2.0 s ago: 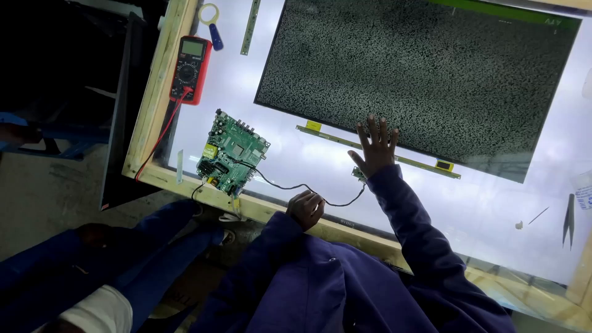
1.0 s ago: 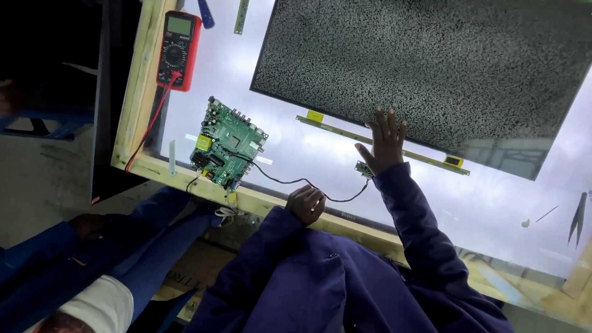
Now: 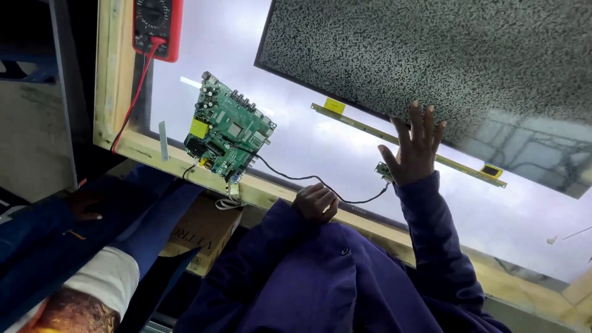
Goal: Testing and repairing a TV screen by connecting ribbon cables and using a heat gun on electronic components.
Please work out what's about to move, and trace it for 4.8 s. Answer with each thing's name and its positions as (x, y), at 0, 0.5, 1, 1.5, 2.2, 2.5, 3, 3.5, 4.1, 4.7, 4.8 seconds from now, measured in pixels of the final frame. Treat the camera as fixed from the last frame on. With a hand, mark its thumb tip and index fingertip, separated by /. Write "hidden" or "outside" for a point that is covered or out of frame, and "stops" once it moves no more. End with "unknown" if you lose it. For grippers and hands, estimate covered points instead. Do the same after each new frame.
right hand: (378, 145)/(393, 120) (378, 150)/(390, 120) (359, 108)/(363, 105) (347, 100)/(351, 105) (348, 100)/(352, 100) stops

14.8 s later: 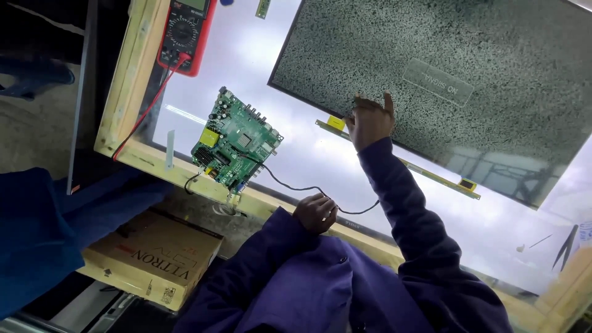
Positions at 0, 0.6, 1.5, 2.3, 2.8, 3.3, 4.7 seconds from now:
left hand: (335, 210)/(330, 213) (335, 209)/(329, 213) (336, 209)/(330, 213) (337, 208)/(332, 212) (336, 212)/(331, 216) (339, 215)/(333, 220) (194, 208)/(193, 205)
right hand: (348, 119)/(355, 121) (347, 119)/(353, 120) (347, 119)/(354, 121) (348, 121)/(355, 117) (390, 155)/(389, 155) (399, 221)/(395, 218) (392, 215)/(387, 213)

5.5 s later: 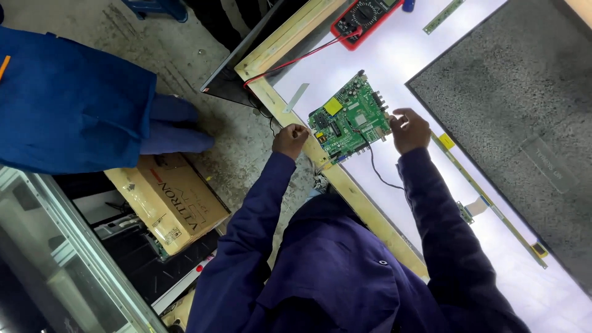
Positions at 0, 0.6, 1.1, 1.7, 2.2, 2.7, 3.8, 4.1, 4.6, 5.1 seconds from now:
small green adapter board with white ribbon cable: (466, 213) (466, 213) (466, 213) (466, 213) (466, 213) (467, 217) (521, 253) (524, 272) (501, 264) (541, 292)
black twisted signal cable: (381, 179) (381, 179) (381, 179) (381, 179) (381, 179) (401, 190) hidden hidden (434, 212) (474, 251)
thin black power cord with connector: (301, 131) (304, 131) (276, 134) hidden hidden hidden hidden hidden hidden hidden
left hand: (306, 131)/(305, 133) (308, 130)/(309, 134) (281, 135)/(282, 137) (307, 161)/(303, 158) (331, 213)/(318, 211) (470, 229)/(470, 224) (528, 289)/(511, 271) (560, 292)/(540, 288) (507, 296)/(500, 288) outside
right hand: (394, 121)/(395, 115) (381, 108)/(386, 105) (383, 109)/(388, 106) (425, 208)/(421, 202) (469, 234)/(471, 230) (496, 221)/(498, 218) (551, 281)/(555, 280) outside outside outside

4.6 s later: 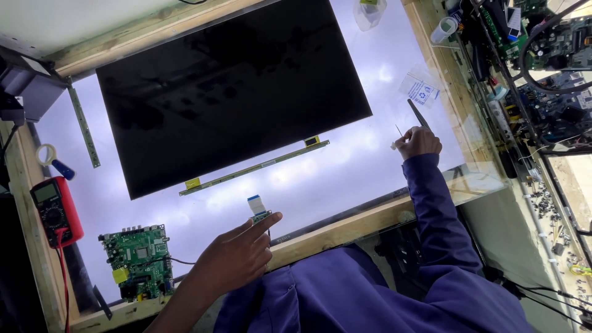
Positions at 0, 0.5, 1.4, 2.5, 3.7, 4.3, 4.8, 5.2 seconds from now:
small green adapter board with white ribbon cable: (261, 215) (260, 219) (257, 220) (259, 221) (271, 219) (255, 228) (256, 238) (274, 225)
black twisted signal cable: (185, 263) (202, 264) (219, 255) (219, 255) (221, 254) (207, 264) (211, 264) (229, 258)
thin needle-like stick: (399, 131) (379, 138) hidden hidden hidden hidden hidden hidden
left hand: (258, 246)/(248, 251) (271, 263)/(268, 268) (263, 241)/(259, 247) (266, 236)/(258, 245) (259, 256)/(256, 255) (218, 251)/(214, 246) (232, 243)/(236, 248) (255, 243)/(242, 225)
right hand: (398, 143)/(404, 141) (379, 148)/(381, 146) (315, 168)/(314, 169) (420, 130)/(426, 134) (269, 225)/(267, 223) (247, 239)/(247, 239) (246, 249)/(248, 247) (270, 233)/(271, 232)

